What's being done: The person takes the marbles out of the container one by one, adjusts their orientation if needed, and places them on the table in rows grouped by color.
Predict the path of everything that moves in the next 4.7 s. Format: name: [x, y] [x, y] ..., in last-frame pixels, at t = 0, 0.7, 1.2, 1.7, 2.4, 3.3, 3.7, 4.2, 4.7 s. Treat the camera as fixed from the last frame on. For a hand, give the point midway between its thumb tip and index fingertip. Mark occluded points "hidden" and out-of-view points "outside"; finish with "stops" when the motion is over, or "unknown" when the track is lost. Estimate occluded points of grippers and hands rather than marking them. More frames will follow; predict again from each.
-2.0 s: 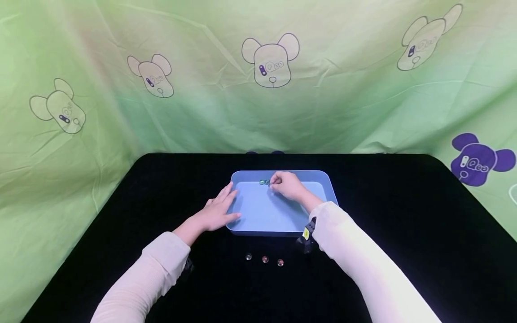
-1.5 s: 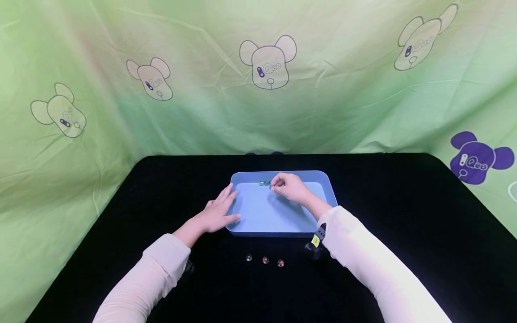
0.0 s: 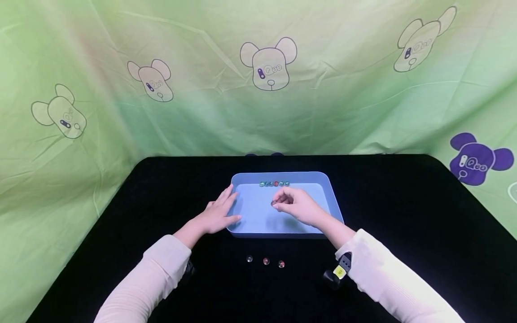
clear glass marble with orange-red swirl: [273, 204] [278, 211] [281, 219] [284, 225] [289, 233] [294, 244] [296, 250] [298, 257] [299, 260]
right hand: [286, 204] [292, 211] [296, 220] [298, 227] [303, 234] [308, 246] [310, 252] [312, 258] [312, 261]

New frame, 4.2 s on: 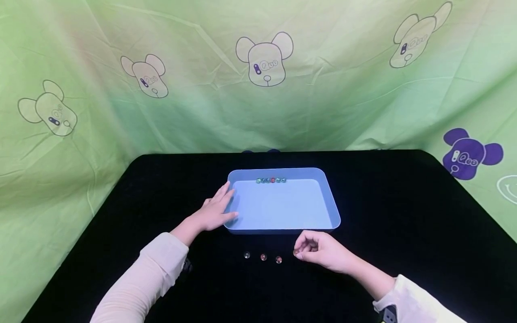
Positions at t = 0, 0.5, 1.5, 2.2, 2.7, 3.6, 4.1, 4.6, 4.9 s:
right hand: [310, 254] [310, 257] [308, 261] [310, 259] [310, 248] [305, 213] [299, 199] [298, 192] [296, 188]

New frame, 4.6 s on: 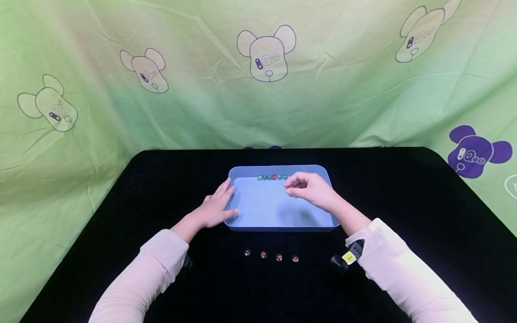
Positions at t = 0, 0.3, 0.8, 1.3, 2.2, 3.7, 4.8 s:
right hand: [299, 190] [298, 186] [297, 182] [295, 180] [291, 176] [286, 177] [286, 180]

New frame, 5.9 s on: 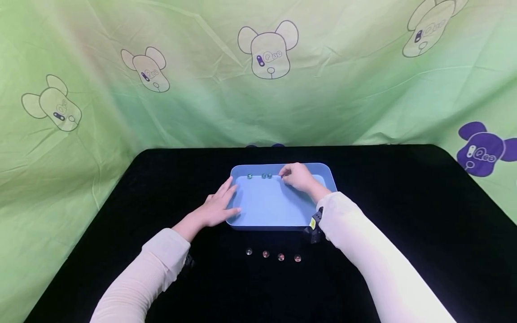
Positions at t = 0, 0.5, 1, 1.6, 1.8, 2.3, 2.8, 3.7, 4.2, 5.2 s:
glass marble with red swirl: [282, 177] [283, 176] [284, 178] [286, 183] [288, 185] [294, 190] [298, 196] [306, 209] [309, 221] [312, 239]
right hand: [295, 177] [297, 177] [298, 179] [300, 183] [302, 185] [308, 191] [311, 196] [320, 211] [324, 222] [327, 241]

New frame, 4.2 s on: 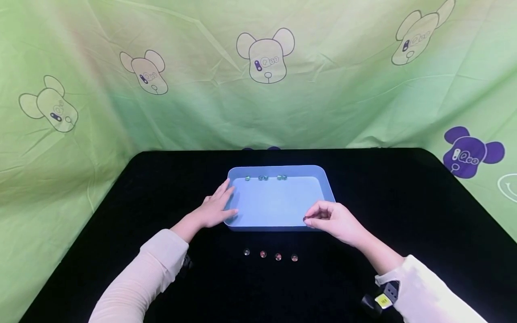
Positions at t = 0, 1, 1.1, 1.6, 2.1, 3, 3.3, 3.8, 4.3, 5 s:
glass marble with red swirl: [305, 220] [309, 238] [310, 240] [310, 249] [310, 254] stops
right hand: [319, 221] [323, 240] [323, 242] [324, 251] [324, 255] [322, 259] [322, 259] [322, 256] [323, 246] [319, 216]

